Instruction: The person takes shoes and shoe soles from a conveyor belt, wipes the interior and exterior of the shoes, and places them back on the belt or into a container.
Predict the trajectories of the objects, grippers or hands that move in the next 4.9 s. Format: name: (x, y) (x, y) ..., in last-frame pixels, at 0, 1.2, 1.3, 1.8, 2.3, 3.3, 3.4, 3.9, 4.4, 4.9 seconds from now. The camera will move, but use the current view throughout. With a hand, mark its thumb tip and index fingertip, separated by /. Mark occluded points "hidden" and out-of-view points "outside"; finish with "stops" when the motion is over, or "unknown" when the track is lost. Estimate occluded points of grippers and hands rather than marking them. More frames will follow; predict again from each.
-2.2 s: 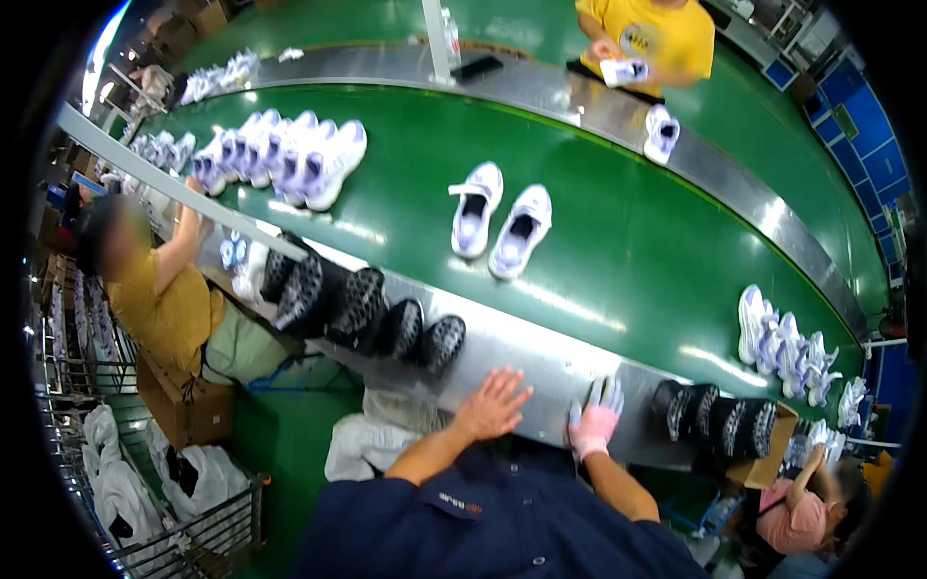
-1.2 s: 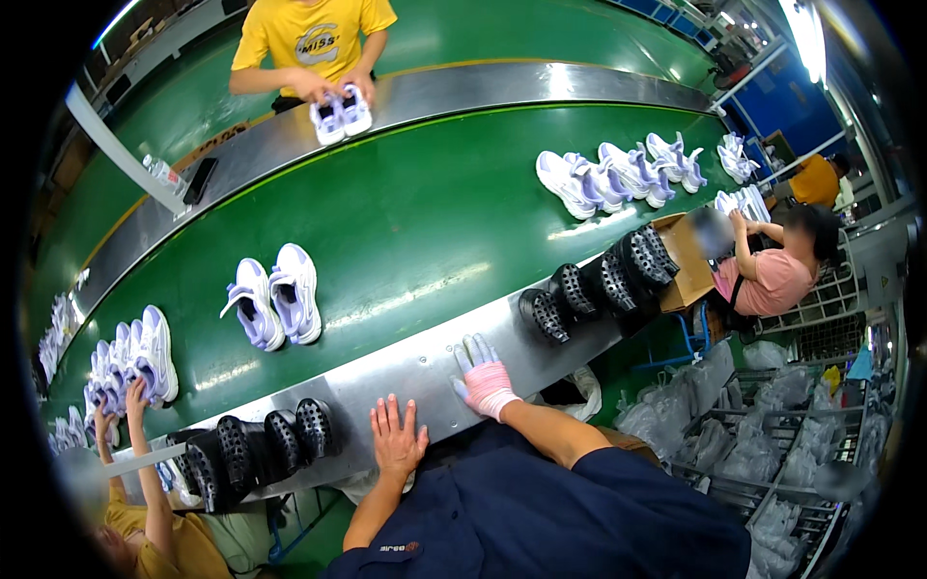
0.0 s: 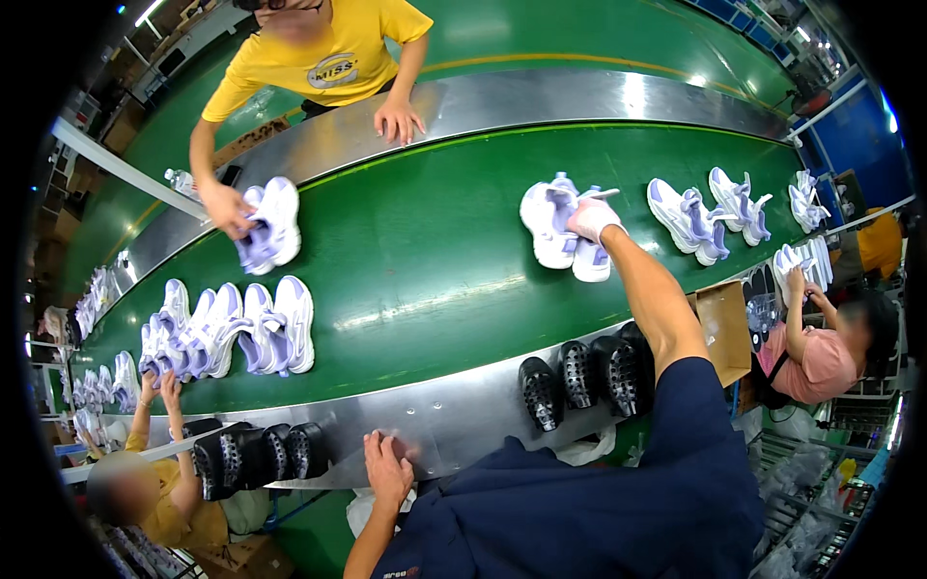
white and lavender sneaker: (547, 224) (378, 424) (380, 421) (382, 425) (382, 425) (382, 425) (382, 425) (364, 442) (275, 532) (275, 532)
white and lavender sneaker: (589, 243) (410, 449) (410, 449) (410, 449) (424, 431) (448, 392) (443, 390) (450, 393) (431, 414) (431, 414)
black perforated shoe insert: (577, 373) (580, 369) (580, 366) (468, 476) (459, 465) (463, 403) (461, 401) hidden hidden hidden
black perforated shoe insert: (280, 452) (280, 452) (280, 452) (280, 452) (280, 452) (280, 452) (280, 452) (280, 452) (276, 456) (364, 484)
left hand: (403, 460)/(392, 439) (401, 440)/(396, 420) (418, 438)/(412, 415) (456, 456)/(458, 420) (428, 426)/(418, 402) (452, 417)/(418, 386) (451, 420)/(419, 391) (414, 450)/(396, 429) (294, 468)/(275, 468) (347, 493)/(325, 473)
right hand: (575, 225)/(578, 221) (578, 396)/(605, 380) (579, 392)/(602, 380) (498, 488)/(504, 470) (468, 475)/(493, 469) (459, 404)/(474, 396) (458, 403)/(475, 396) (460, 415)/(478, 403) (438, 461)/(449, 454) (366, 494)/(364, 485)

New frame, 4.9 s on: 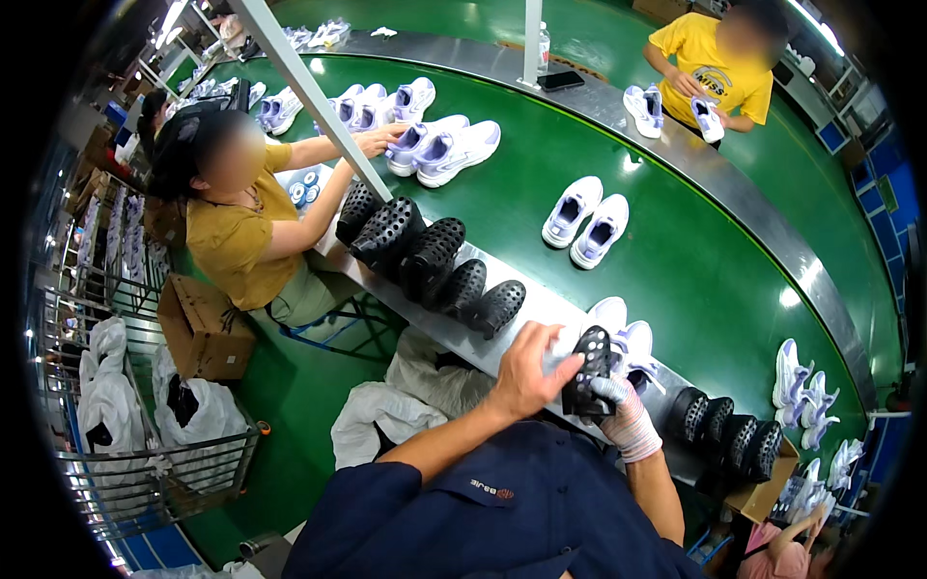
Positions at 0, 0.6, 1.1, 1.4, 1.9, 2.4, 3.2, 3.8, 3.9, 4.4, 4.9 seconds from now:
white and lavender sneaker: (603, 324) (616, 335) (609, 335) (598, 342) (602, 351) (599, 341) (597, 350) (610, 244) (614, 242) (596, 231) (596, 231)
white and lavender sneaker: (633, 355) (633, 355) (633, 355) (633, 355) (633, 355) (633, 355) (623, 367) (640, 271) (646, 271) (638, 252) (638, 252)
white and lavender sneaker: (786, 373) (786, 373) (786, 373) (786, 373) (786, 373) (786, 373) (786, 373) (786, 373) (786, 373) (763, 361) (757, 342)
white and lavender sneaker: (792, 401) (792, 401) (792, 401) (792, 401) (792, 401) (792, 401) (792, 401) (792, 401) (792, 401) (771, 388) (765, 376)
black perforated shoe insert: (588, 371) (583, 396) (601, 374) (591, 365) (591, 368) hidden hidden hidden hidden hidden hidden
left hand: (582, 365)/(574, 334) (592, 352)/(590, 357) (597, 349)/(606, 334) (588, 349)/(595, 336) (580, 361)/(588, 325) (568, 360)/(567, 340) (575, 417)/(592, 386) (607, 308)/(613, 283) (607, 307)/(619, 282) (520, 389)/(520, 384) (548, 375)/(548, 369)
right hand: (594, 379)/(579, 372) (578, 413)/(597, 416) (607, 392)/(618, 400) (586, 380)/(594, 379) (586, 373)/(603, 370) (585, 372)/(588, 373) (604, 388)/(613, 390) (743, 403)/(739, 401) (773, 394)/(773, 392) (764, 392)/(768, 386) (761, 384)/(764, 377)

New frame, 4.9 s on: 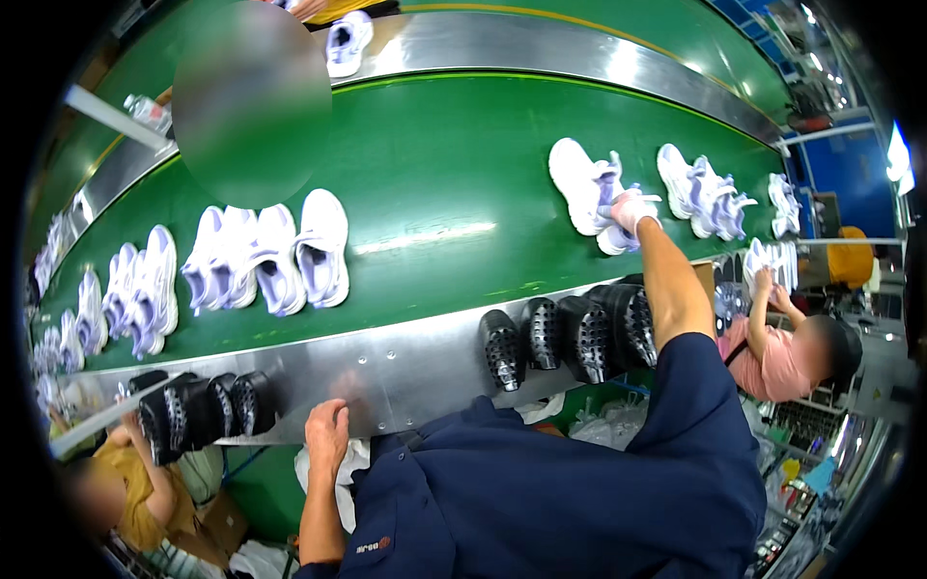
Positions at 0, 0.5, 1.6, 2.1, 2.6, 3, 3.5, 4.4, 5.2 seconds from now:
white and lavender sneaker: (578, 185) (556, 178) (308, 424) (286, 455) stops
white and lavender sneaker: (613, 217) (597, 207) (325, 465) (325, 465) (340, 430) (377, 386) (386, 363) (407, 366) (407, 366)
black perforated shoe insert: (540, 333) (540, 333) (549, 337) (464, 411) (403, 433) (407, 380) (409, 366) hidden hidden
black perforated shoe insert: hidden hidden (225, 410) (225, 410) (225, 410) (225, 410) (225, 410) (225, 410) (296, 407)
left hand: (343, 412)/(341, 406) (362, 397)/(359, 382) (346, 440)/(344, 438) (401, 438)/(386, 396) (368, 413)/(352, 381) (389, 374)/(396, 363) (401, 375)/(373, 345) (269, 427)/(252, 424) (329, 444)/(304, 437)
right hand: (616, 224)/(616, 212) (597, 197)/(601, 201) (544, 358)/(573, 349) (491, 436)/(501, 415) (409, 457)/(434, 444) (404, 403)/(418, 391) (416, 370)/(430, 366) (439, 401)/(461, 392) (316, 414)/(315, 414)

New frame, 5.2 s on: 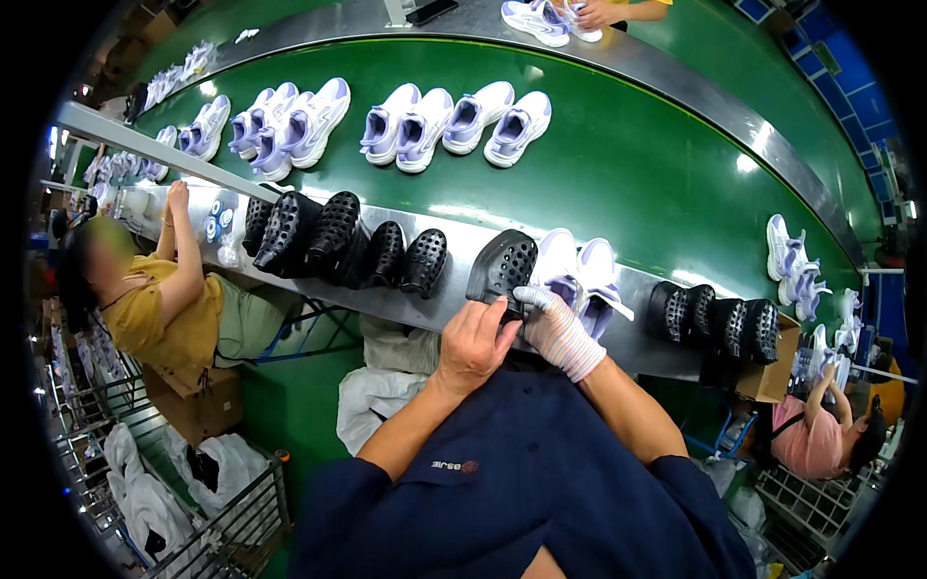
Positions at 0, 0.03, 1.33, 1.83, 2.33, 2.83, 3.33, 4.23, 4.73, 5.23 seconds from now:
white and lavender sneaker: (558, 269) (558, 269) (558, 269) (558, 269) (558, 269) (572, 296) (560, 283) (543, 280) (526, 266) (567, 150)
white and lavender sneaker: (598, 287) (598, 287) (598, 287) (598, 287) (598, 287) (598, 287) (598, 287) (598, 287) (557, 281) (602, 173)
black perforated shoe insert: (503, 271) (500, 270) (513, 303) (515, 310) (539, 343) (577, 322) (563, 297) hidden hidden hidden
left hand: (512, 326)/(503, 301) (511, 325)/(502, 301) (363, 284)/(370, 283) (383, 297)/(373, 293) (524, 312)/(524, 302) (566, 296)/(563, 286) (558, 291)/(560, 283) (525, 312)/(517, 279) (542, 339)/(541, 317) (578, 213)/(586, 188)
right hand: (520, 287)/(511, 289) (517, 288)/(509, 290) (529, 312)/(514, 303) (531, 321)/(521, 311) (541, 361)/(563, 354) (583, 337)/(599, 343) (548, 313)/(552, 303) (569, 314)/(581, 314) (565, 315)/(569, 313) (601, 350)/(602, 344)

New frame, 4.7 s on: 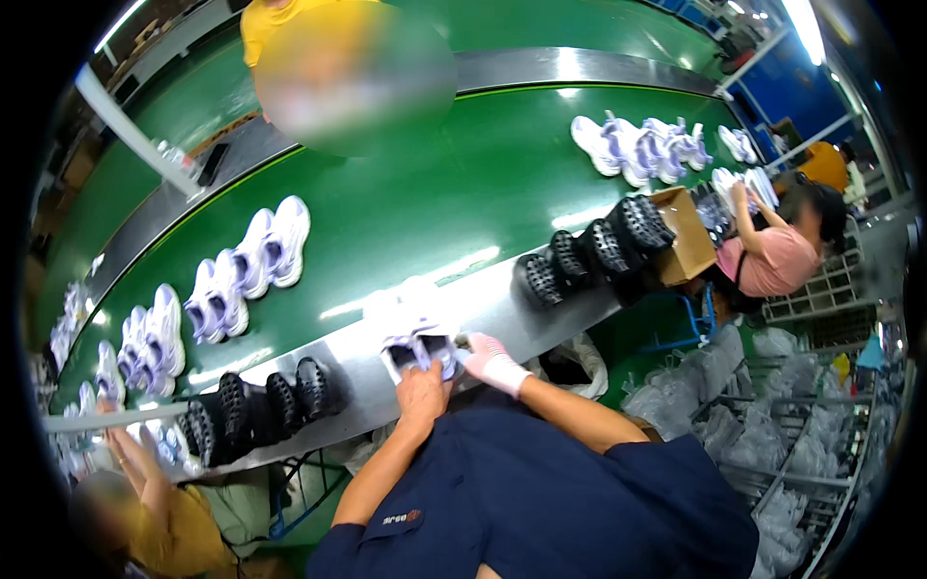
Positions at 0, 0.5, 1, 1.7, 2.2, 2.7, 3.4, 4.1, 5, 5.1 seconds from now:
white and lavender sneaker: (394, 336) (367, 215) stops
white and lavender sneaker: (430, 327) (411, 210) stops
white and lavender sneaker: (595, 145) (595, 145) (595, 145) (591, 150) (599, 168) (518, 163) (402, 344) (393, 333) stops
white and lavender sneaker: (629, 152) (629, 152) (629, 152) (620, 150) (623, 158) (558, 135) (445, 306) (445, 306) (447, 300) (457, 306)
black perforated shoe insert: (571, 258) (571, 258) (571, 258) (571, 258) (571, 258) (571, 258) (571, 258) (547, 296) (474, 315) (469, 322)
left hand: (452, 382)/(439, 365) (408, 261)/(401, 235) (455, 359)/(451, 328) (456, 362)/(446, 332) (459, 360)/(449, 342) (478, 284)/(459, 268) (386, 352)/(370, 334) (507, 318)/(485, 276) (462, 312)/(460, 304) (464, 313)/(457, 292)
right hand: (455, 350)/(460, 345) (496, 362)/(498, 354) (637, 206)/(640, 205) (622, 175)/(620, 174) (626, 190)/(626, 187) (557, 178)/(559, 173) (553, 303)/(574, 289) (570, 320)/(579, 306) (469, 333)/(477, 323) (475, 333)/(481, 317)

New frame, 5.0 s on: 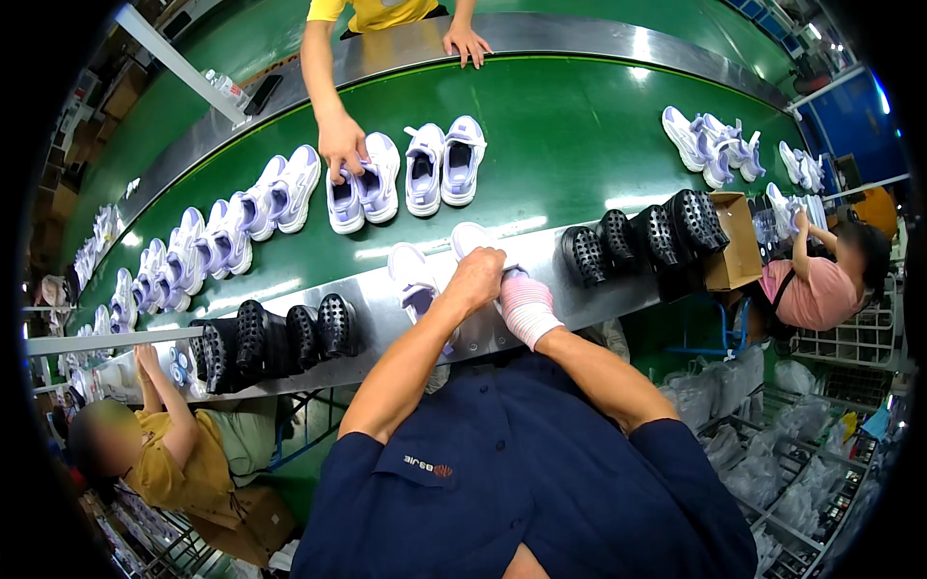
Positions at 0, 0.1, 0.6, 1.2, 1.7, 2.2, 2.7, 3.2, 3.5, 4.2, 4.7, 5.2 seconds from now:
white and lavender sneaker: (417, 287) (417, 287) (417, 287) (417, 287) (417, 287) (417, 287) (417, 287) (417, 287) (417, 287) (417, 287) (417, 287) (445, 269)
white and lavender sneaker: (482, 258) (491, 265) (494, 272) (501, 274) (489, 266) stops
black perforated shoe insert: (303, 337) (303, 337) (303, 337) (303, 337) (299, 333) (428, 316) (442, 321) (458, 304) (471, 308) (467, 307) (453, 348) (481, 303)
black perforated shoe insert: hidden hidden hidden hidden hidden hidden hidden (430, 317) (394, 320) (302, 332) stops
left hand: (496, 272)/(495, 264) (497, 274)/(494, 252) (494, 299)/(472, 276) (437, 324)/(421, 310) (317, 354)/(296, 353) (406, 320)/(386, 297) (412, 318)/(420, 323) (407, 320)/(403, 317) (433, 331)/(398, 318) (329, 357)/(301, 347) (432, 310)/(431, 288) (459, 271)/(452, 262)
right hand: (500, 295)/(509, 287) (505, 296)/(515, 281) (514, 293)/(524, 288) (518, 299)/(541, 292) (483, 332)/(499, 322) (437, 328)/(426, 325) (449, 341)/(450, 313) (466, 322)/(471, 302) (478, 326)/(482, 310) (476, 323)/(481, 311) (458, 360)/(467, 340) (498, 325)/(519, 318)

